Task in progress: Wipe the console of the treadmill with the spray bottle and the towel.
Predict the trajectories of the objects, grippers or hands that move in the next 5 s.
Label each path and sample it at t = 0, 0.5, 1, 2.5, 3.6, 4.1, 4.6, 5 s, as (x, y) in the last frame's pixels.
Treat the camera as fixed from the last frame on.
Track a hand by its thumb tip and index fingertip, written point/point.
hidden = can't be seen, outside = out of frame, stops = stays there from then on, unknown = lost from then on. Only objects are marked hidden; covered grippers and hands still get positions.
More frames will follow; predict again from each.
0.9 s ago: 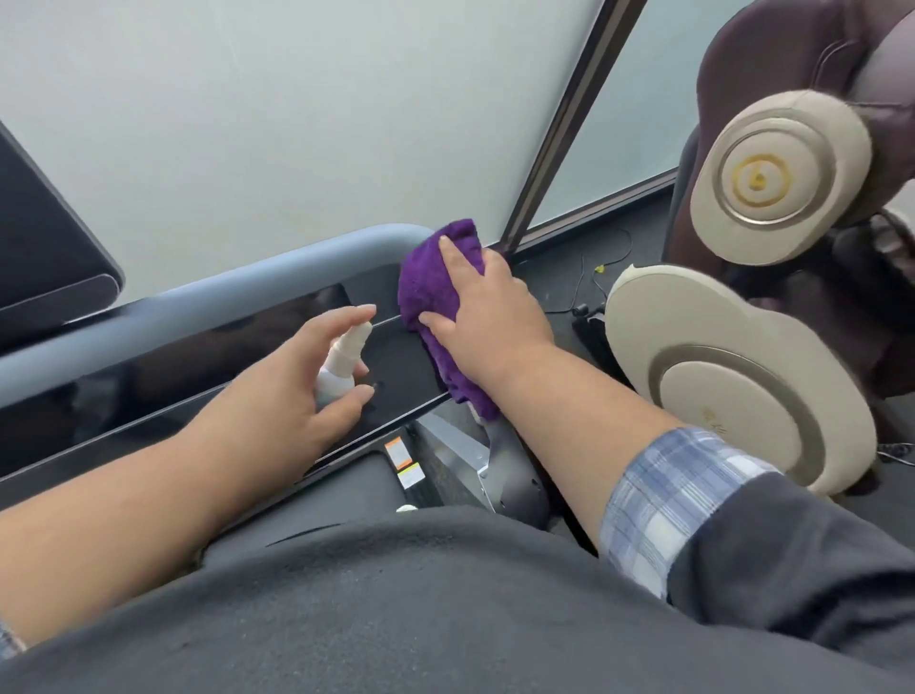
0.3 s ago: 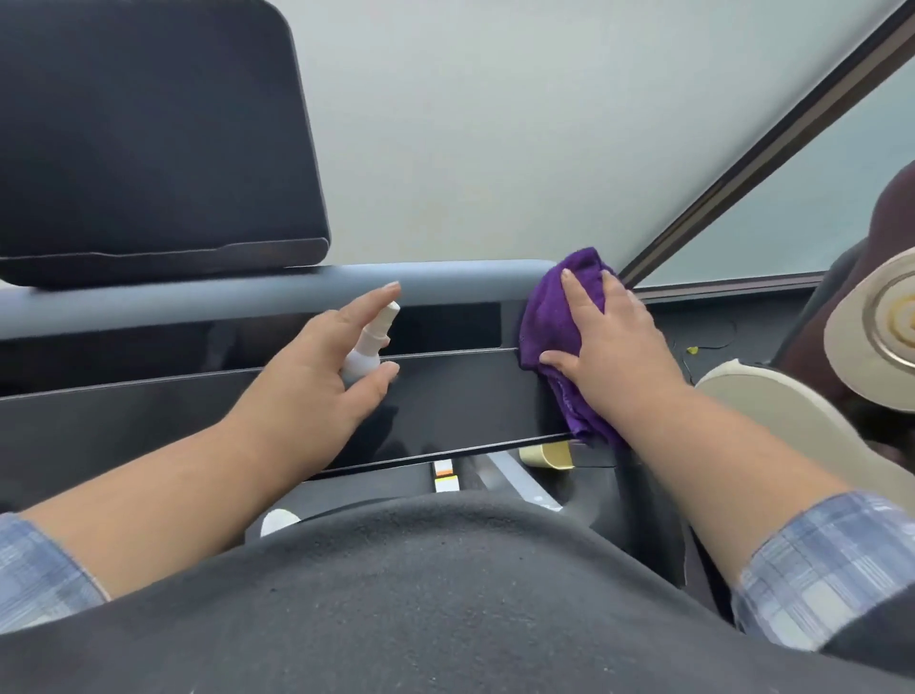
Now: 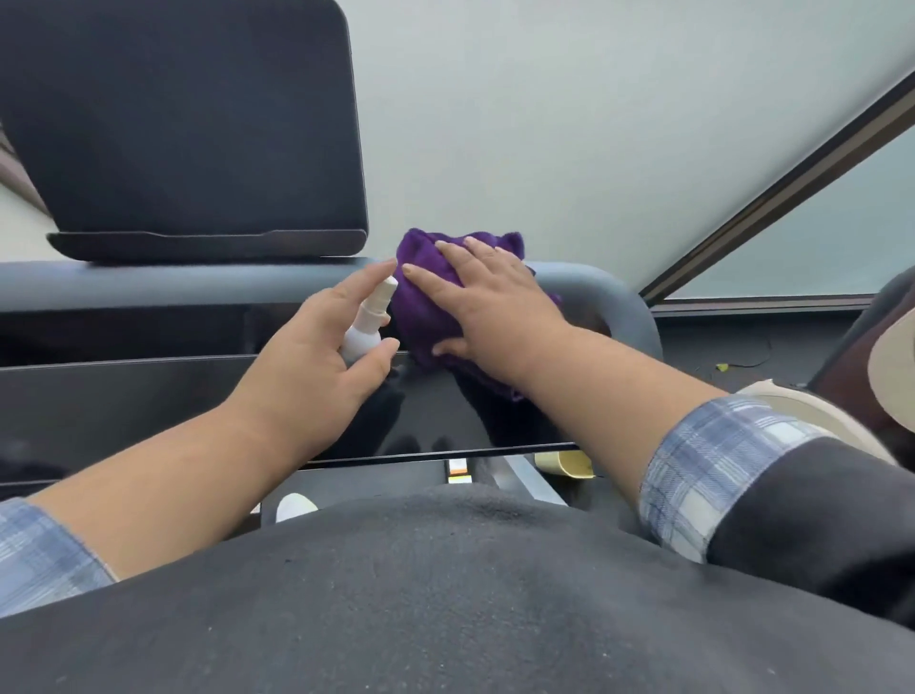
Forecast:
small white spray bottle with blue label: (363, 333) (339, 329) (343, 332) (523, 417) (601, 686) outside hidden hidden
purple towel: (440, 298) (549, 310) (415, 302) (594, 320) outside hidden hidden hidden
left hand: (388, 347)/(389, 266) (366, 340)/(365, 255) (373, 346)/(378, 262) (531, 439)/(593, 383) outside unknown
right hand: (433, 348)/(411, 262) (538, 326)/(552, 243) (397, 327)/(407, 247) (581, 311)/(634, 259) outside unknown

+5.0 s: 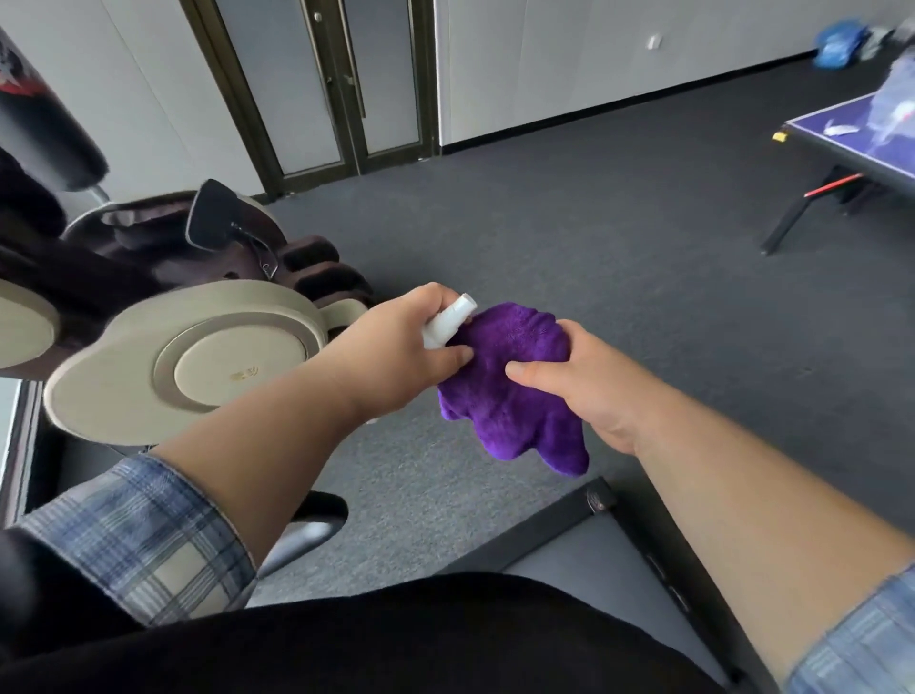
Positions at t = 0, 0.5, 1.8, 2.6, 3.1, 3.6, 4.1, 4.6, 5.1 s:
small white spray bottle with blue label: (440, 328) (457, 316) (216, 300) (61, 371) outside outside outside outside outside
purple towel: (515, 386) (540, 272) (238, 259) (37, 339) outside outside outside outside outside
left hand: (472, 353)/(464, 321) (502, 268)/(487, 269) (198, 270)/(190, 271) outside outside outside outside outside outside
right hand: (503, 368)/(516, 338) (545, 238)/(524, 237) (229, 249)/(213, 247) (15, 334)/outside outside outside outside outside outside

